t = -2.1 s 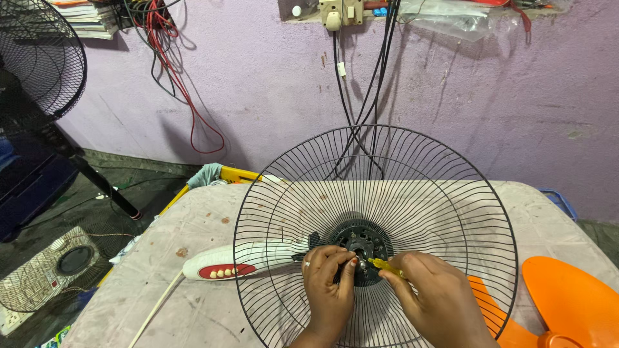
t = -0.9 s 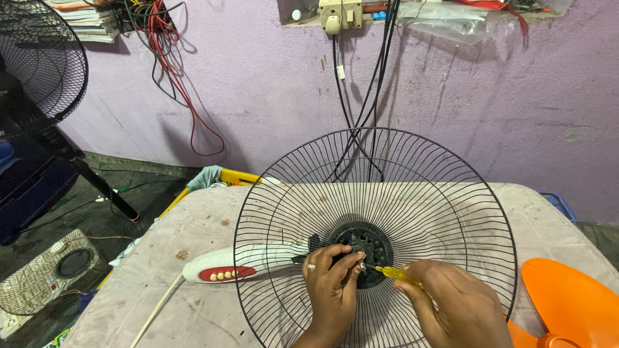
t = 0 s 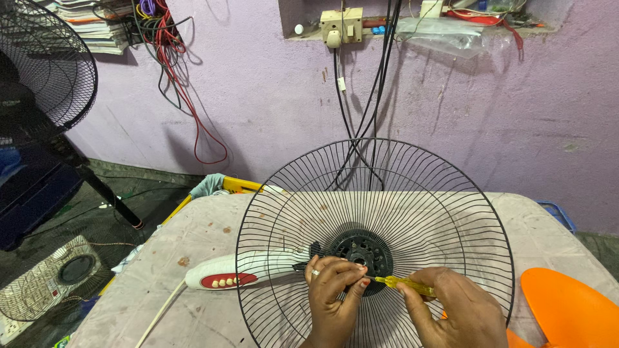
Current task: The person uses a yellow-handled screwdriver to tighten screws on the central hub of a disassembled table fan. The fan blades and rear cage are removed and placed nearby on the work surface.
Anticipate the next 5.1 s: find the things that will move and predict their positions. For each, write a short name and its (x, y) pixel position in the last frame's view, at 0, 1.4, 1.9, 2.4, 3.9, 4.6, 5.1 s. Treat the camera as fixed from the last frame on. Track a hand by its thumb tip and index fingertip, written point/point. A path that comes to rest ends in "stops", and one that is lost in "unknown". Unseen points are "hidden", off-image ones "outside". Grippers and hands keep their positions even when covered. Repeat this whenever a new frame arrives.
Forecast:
yellow-handled screwdriver: (402, 283) (409, 272) (392, 300) (395, 275) (407, 248) (396, 256) (395, 256)
left hand: (368, 278)/(367, 276) (368, 276)/(369, 270) (366, 274)/(368, 269) (368, 275)/(366, 267) (360, 279)/(348, 255) stops
right hand: (401, 287)/(415, 281) (379, 272)/(384, 268) (366, 283)/(373, 285) (374, 268)/(378, 266) (388, 257)/(426, 231) (382, 259)/(404, 247) (384, 260)/(402, 245)

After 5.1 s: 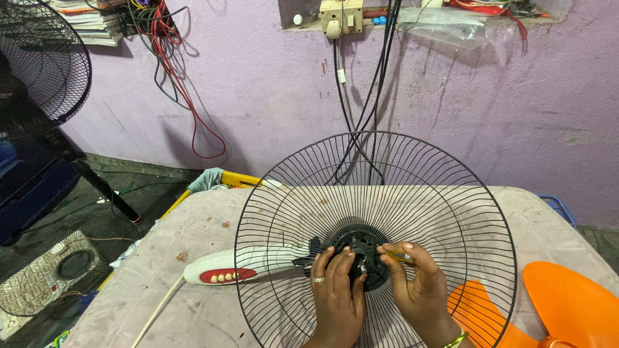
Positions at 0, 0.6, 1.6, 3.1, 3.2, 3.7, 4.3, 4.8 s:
yellow-handled screwdriver: (398, 255) (397, 254) (384, 254) (381, 270) (379, 272) hidden hidden (404, 265)
right hand: (386, 259)/(404, 244) (386, 258)/(402, 239) (380, 266)/(382, 249) (370, 281)/(381, 261) (369, 280)/(379, 267) (388, 288)/(375, 275) (383, 286)/(377, 278) (405, 270)/(409, 258)

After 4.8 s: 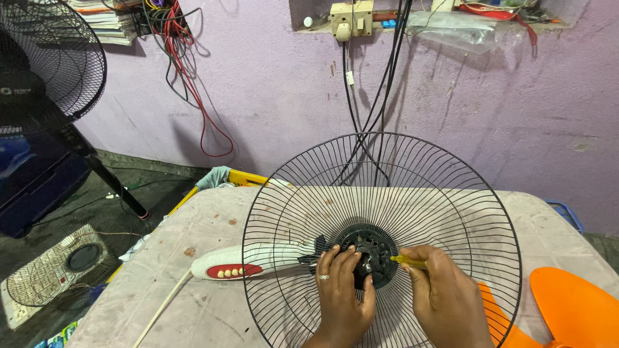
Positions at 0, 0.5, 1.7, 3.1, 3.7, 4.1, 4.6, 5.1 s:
yellow-handled screwdriver: (409, 261) (381, 249) (367, 243) (362, 246) (373, 246) (372, 248) (410, 241) (347, 261)
left hand: (369, 281)/(356, 254) (368, 283)/(355, 256) (366, 282)/(356, 258) (367, 281)/(348, 249) (366, 281)/(347, 250) (365, 280)/(346, 251) (361, 286)/(336, 247) (360, 281)/(331, 251)
right hand: (410, 266)/(414, 255) (385, 255)/(387, 241) (380, 253)/(376, 243) (372, 254)/(369, 248) (368, 246)/(377, 239) (361, 248)/(375, 244) (401, 239)/(424, 230) (351, 267)/(351, 262)

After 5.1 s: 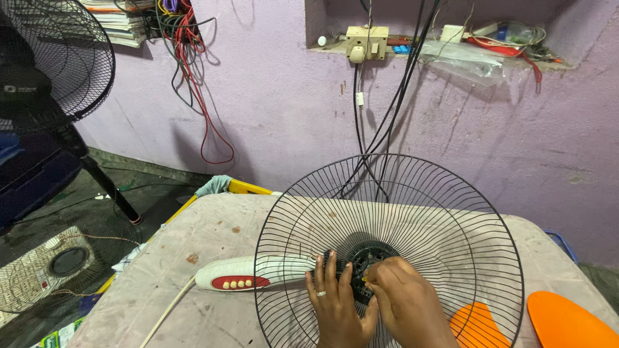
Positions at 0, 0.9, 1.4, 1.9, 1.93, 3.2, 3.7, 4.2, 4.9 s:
yellow-handled screwdriver: (368, 276) (364, 277) (362, 278) (426, 275) (429, 275) (366, 274) (363, 275) (364, 278) (359, 286)
left hand: (373, 296)/(346, 265) (369, 292)/(355, 280) (366, 292)/(352, 281) (377, 296)/(355, 279) (377, 296)/(356, 280) (371, 293)/(354, 281) (370, 296)/(353, 280) (359, 298)/(348, 280) (357, 291)/(353, 289)
right hand: (371, 283)/(371, 278) (366, 289)/(366, 284) (348, 276)/(366, 273) (411, 272)/(423, 269) (413, 273)/(427, 269) (370, 280)/(363, 264) (366, 281)/(360, 268) (364, 286)/(361, 275) (366, 292)/(358, 279)

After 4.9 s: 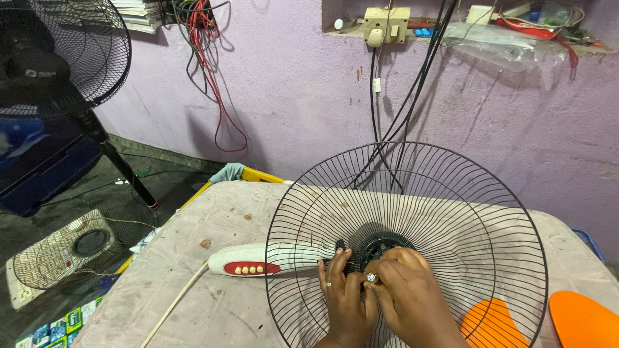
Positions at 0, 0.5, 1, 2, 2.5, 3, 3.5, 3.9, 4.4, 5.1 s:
yellow-handled screwdriver: (371, 277) (370, 282) (430, 247) (413, 242) (423, 244) (418, 251) (414, 248) (413, 249) (437, 245) (436, 254)
left hand: (369, 283)/(365, 280) (366, 283)/(364, 280) (373, 280)/(356, 256) (375, 278)/(360, 266) (376, 279)/(362, 267) (376, 280)/(362, 269) (377, 280)/(363, 268) stops
right hand: (378, 284)/(370, 271) (372, 288)/(369, 274) (432, 249)/(441, 239) (401, 246)/(425, 229) (412, 244)/(443, 233) (406, 253)/(432, 236) (402, 254)/(426, 234) (401, 254)/(422, 237) (424, 247)/(451, 232) (425, 254)/(453, 242)

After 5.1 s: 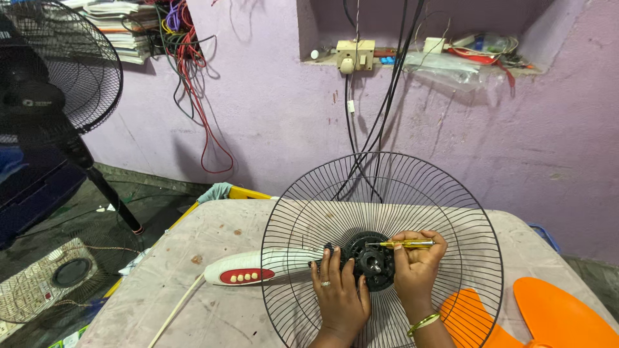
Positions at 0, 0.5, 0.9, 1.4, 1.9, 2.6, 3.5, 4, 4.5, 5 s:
yellow-handled screwdriver: (407, 243) (430, 296) (432, 300) (447, 260) (429, 268) (432, 273) (424, 277) (407, 275) stops
left hand: (362, 279)/(350, 260) (385, 342)/(354, 289) (357, 323)/(357, 306) (355, 321)/(357, 305) (359, 326)/(359, 307) stops
right hand: (398, 244)/(420, 231) (424, 295)/(447, 276) (422, 300)/(445, 284) (440, 255)/(469, 244) (418, 271)/(443, 262) (419, 273)/(446, 268) (414, 276)/(438, 273) (399, 277)/(420, 278) stops

